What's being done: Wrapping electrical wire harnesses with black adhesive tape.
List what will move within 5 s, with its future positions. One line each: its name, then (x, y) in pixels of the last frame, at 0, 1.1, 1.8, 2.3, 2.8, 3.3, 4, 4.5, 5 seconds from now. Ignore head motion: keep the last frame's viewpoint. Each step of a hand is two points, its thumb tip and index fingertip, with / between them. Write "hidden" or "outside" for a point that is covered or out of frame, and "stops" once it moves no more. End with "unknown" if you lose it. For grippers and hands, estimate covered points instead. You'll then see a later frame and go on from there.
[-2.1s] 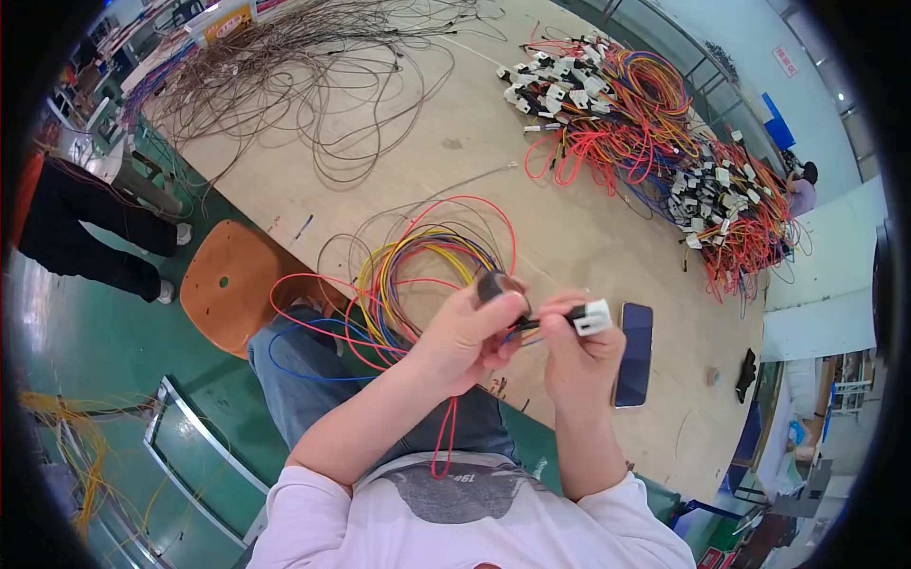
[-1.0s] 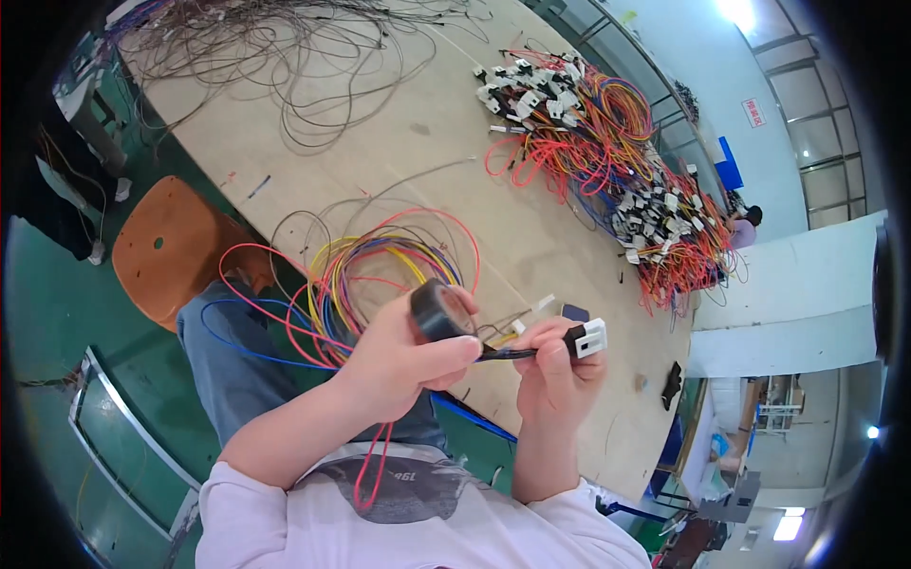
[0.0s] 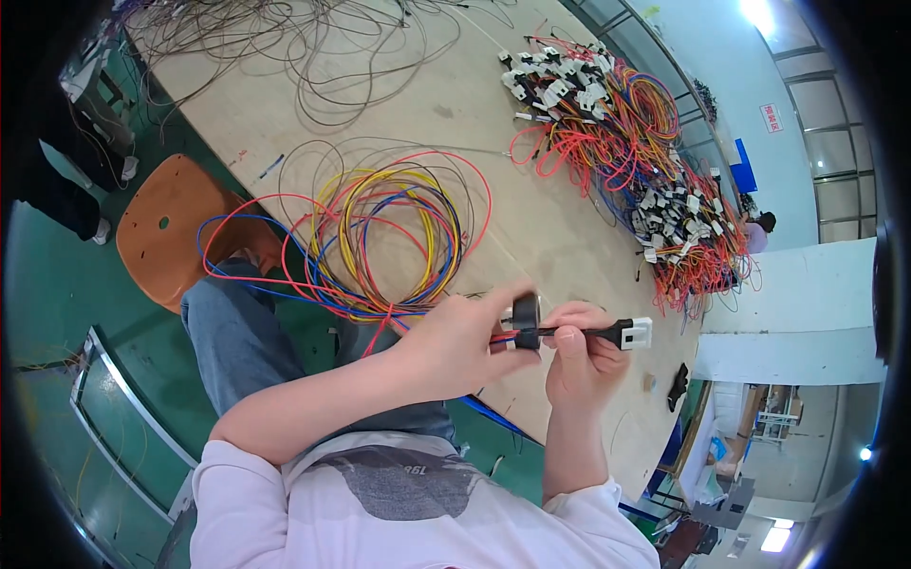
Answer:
black tape roll: (525, 319) (488, 304) (508, 358) (468, 298) (484, 312) (485, 378) (472, 388) (503, 335) (476, 277)
coiled multicolored wire harness: (384, 242) (381, 260) (387, 260) (423, 262) (384, 265) (403, 261) (411, 266) (400, 257) (397, 275)
left hand: (525, 359)/(531, 290) (517, 323)/(510, 319) (513, 352)/(511, 332) (487, 330)/(481, 297) (501, 340)/(483, 276) (475, 365)/(495, 332) (471, 354)/(487, 320) (512, 331)/(506, 304) (508, 306)/(505, 265)
right hand: (557, 329)/(565, 325) (555, 324)/(564, 326) (540, 320)/(540, 321) (524, 323)/(522, 317) (539, 320)/(545, 320) (574, 295)/(571, 304) (589, 309)/(586, 310) (529, 289)/(519, 285) (543, 297)/(522, 296)

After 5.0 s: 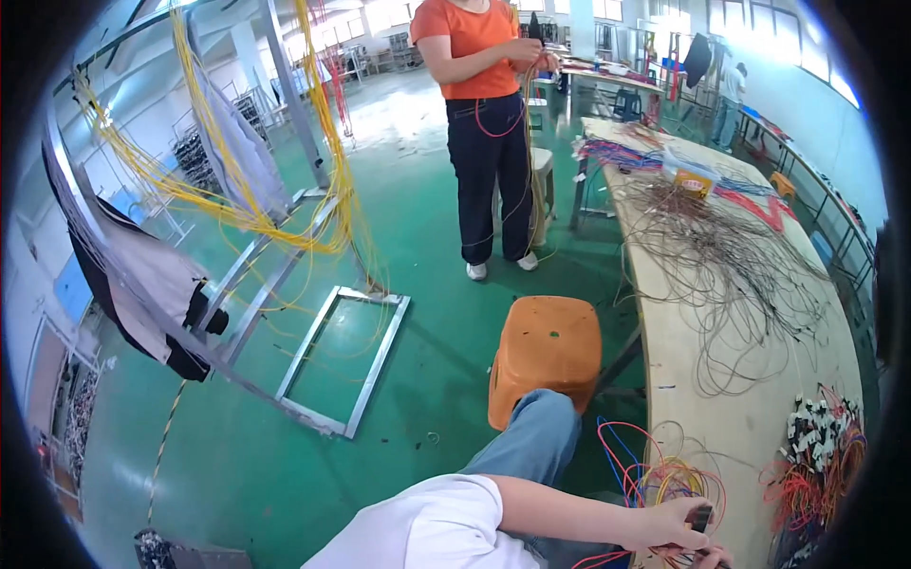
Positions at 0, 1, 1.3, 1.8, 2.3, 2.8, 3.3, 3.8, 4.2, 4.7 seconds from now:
black tape roll: (699, 519) (714, 516) (700, 519) (679, 522) (678, 558) (684, 516) (678, 532) outside (673, 562) outside
coiled multicolored wire harness: (669, 491) (660, 502) (662, 505) (695, 489) (699, 506) (708, 511) (706, 502) (714, 520) (701, 514) (689, 515)
left hand: (700, 543)/(713, 525) (724, 548)/(725, 530) outside/(730, 564) (670, 549)/(700, 500) outside/(678, 546) (685, 531)/(695, 515) (665, 561)/(700, 523) outside/(684, 555) (673, 542)/(674, 544) (643, 562)/(648, 556)
right hand: (717, 548)/(705, 547) (722, 568)/outside outside (704, 554)/(702, 556) (730, 558)/(724, 561) (748, 554)/(737, 556) (730, 558)/(732, 556) (759, 548)/(745, 557) (665, 558)/(695, 546) outside

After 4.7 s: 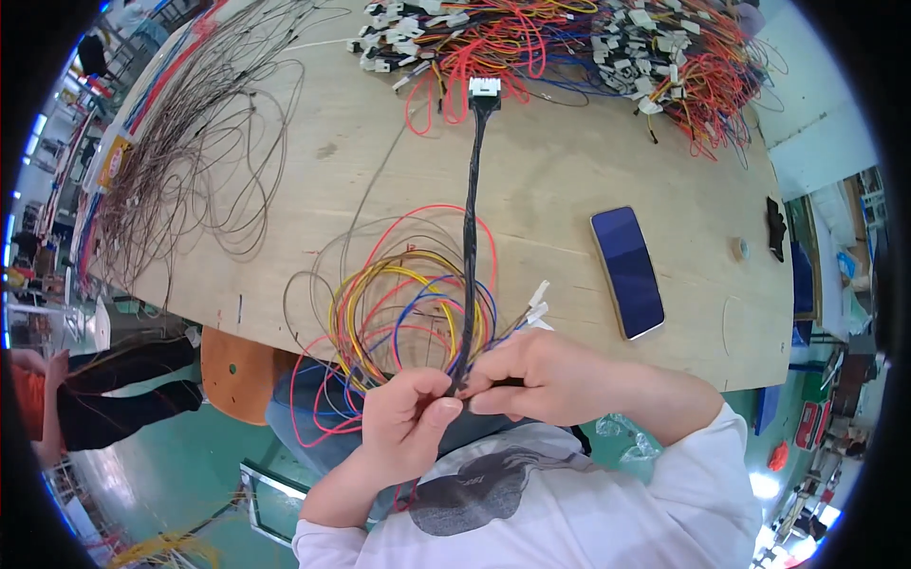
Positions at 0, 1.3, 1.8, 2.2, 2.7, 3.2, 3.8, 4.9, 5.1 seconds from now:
black tape roll: (507, 387) (483, 316) (389, 328) (370, 345) (377, 377) (389, 383) (396, 392) (400, 388) (389, 348)
coiled multicolored wire harness: (406, 313) (316, 302) (324, 306) (314, 308) (327, 307) (327, 310) (331, 311) (341, 301) (335, 306)
left hand: (456, 402)/(450, 391) (460, 356)/(458, 329) (341, 357)/(334, 347) (356, 385)/(363, 373) (356, 422)/(351, 421) (336, 425)/(352, 419) (327, 408)/(364, 375) (394, 413)/(383, 404) (382, 408)/(382, 407)
right hand: (482, 408)/(483, 402) (473, 346)/(475, 334) (378, 343)/(375, 325) (359, 372)/(366, 356) (378, 410)/(370, 388) (389, 414)/(385, 403) (396, 408)/(387, 399) (402, 402)/(388, 396) (413, 379)/(398, 370)

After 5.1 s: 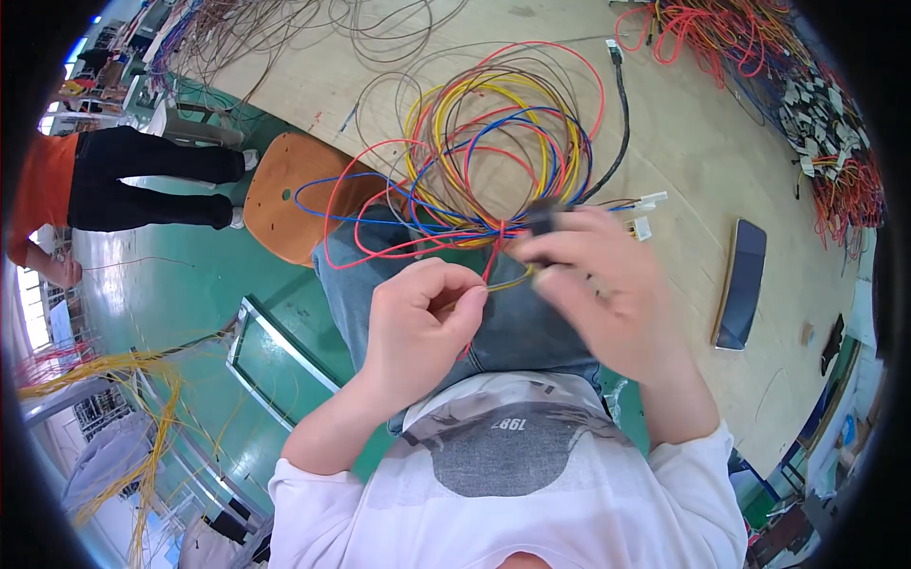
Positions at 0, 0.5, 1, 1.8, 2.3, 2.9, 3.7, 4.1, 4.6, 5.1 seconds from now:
black tape roll: (542, 228) (515, 324) (517, 321) (502, 328) (504, 325) hidden hidden hidden (711, 191) (702, 211)
coiled multicolored wire harness: (491, 154) (497, 155) (497, 153) (497, 155) (496, 158) (502, 159) (490, 170) (505, 182) (509, 165) (508, 169)
left hand: (478, 293)/(479, 292) (493, 315)/(496, 312) (495, 319)/(498, 316) (474, 314)/(482, 315) (481, 339)/(496, 319) (488, 326)/(488, 322) (558, 318)/(561, 314) (548, 352)/(520, 359) (450, 290)/(449, 281) (545, 356)/(582, 341)
right hand: (551, 276)/(543, 257) (530, 314)/(513, 288) (528, 309)/(517, 283) (511, 319)/(509, 283) (503, 338)/(505, 288) (463, 277)/(463, 246) (558, 345)/(550, 347) (561, 366)/(566, 379) (689, 203)/(698, 182) (611, 215)/(610, 200)

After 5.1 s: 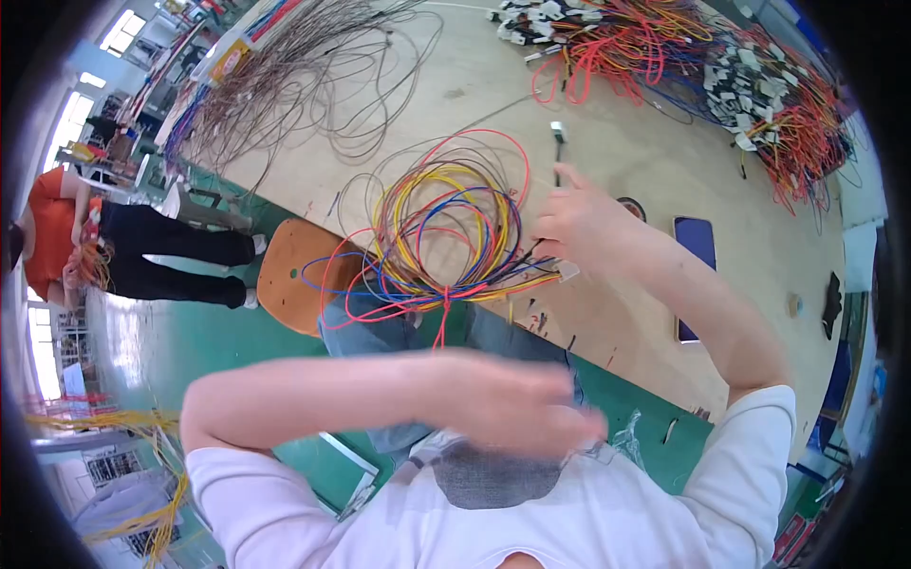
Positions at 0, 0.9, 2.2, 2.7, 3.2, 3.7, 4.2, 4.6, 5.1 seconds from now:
coiled multicolored wire harness: (448, 228) (429, 220) hidden outside outside hidden hidden hidden hidden
left hand: (506, 375)/(541, 359) (463, 287)/(457, 269) (503, 308)/(482, 250) (469, 303)/(452, 272) (346, 291)/(324, 272) (173, 305)/(160, 304) (151, 331)/(137, 331) (138, 331)/(128, 330) (143, 340)/(133, 338)
right hand: (549, 248)/(545, 236) (464, 290)/(464, 275) unknown

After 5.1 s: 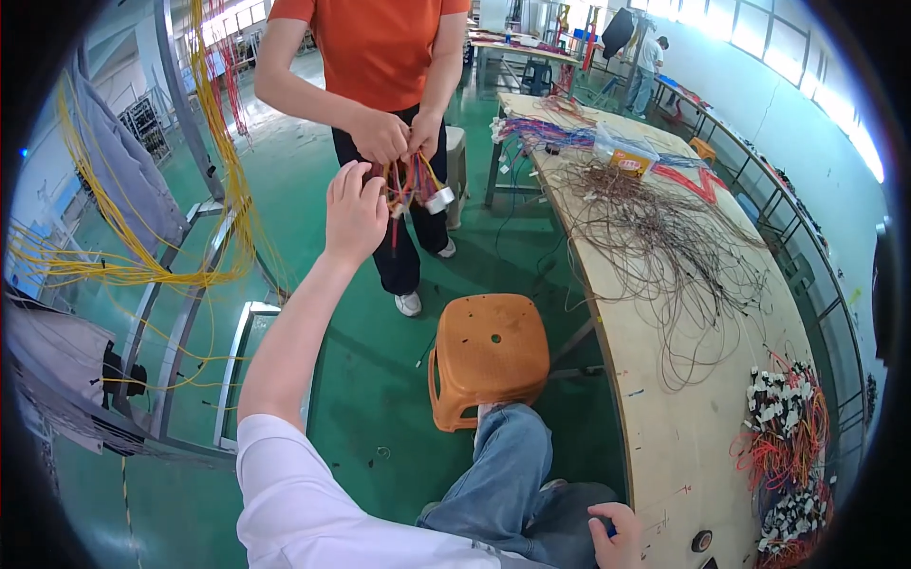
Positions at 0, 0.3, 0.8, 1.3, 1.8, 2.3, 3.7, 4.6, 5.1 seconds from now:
coiled multicolored wire harness: (410, 188) (410, 188) (410, 188) (396, 283) (657, 342) (678, 473) (685, 478) (677, 468) (668, 466)
left hand: (381, 199)/(380, 183) (371, 205)/(372, 187) (423, 202)/(451, 180) (422, 244)/(419, 244) (696, 293)/(689, 266) (632, 523)/(668, 501) (649, 521)/(659, 524) (646, 542)/(661, 542) (646, 538)/(658, 534)
right hand: (597, 522)/(598, 511) (600, 525)/(600, 514) (598, 529)/(597, 520) (595, 546)/(598, 538) outside/(599, 566) outside (663, 557)/(669, 549) (663, 552)/(661, 555) (685, 557)/(703, 548)

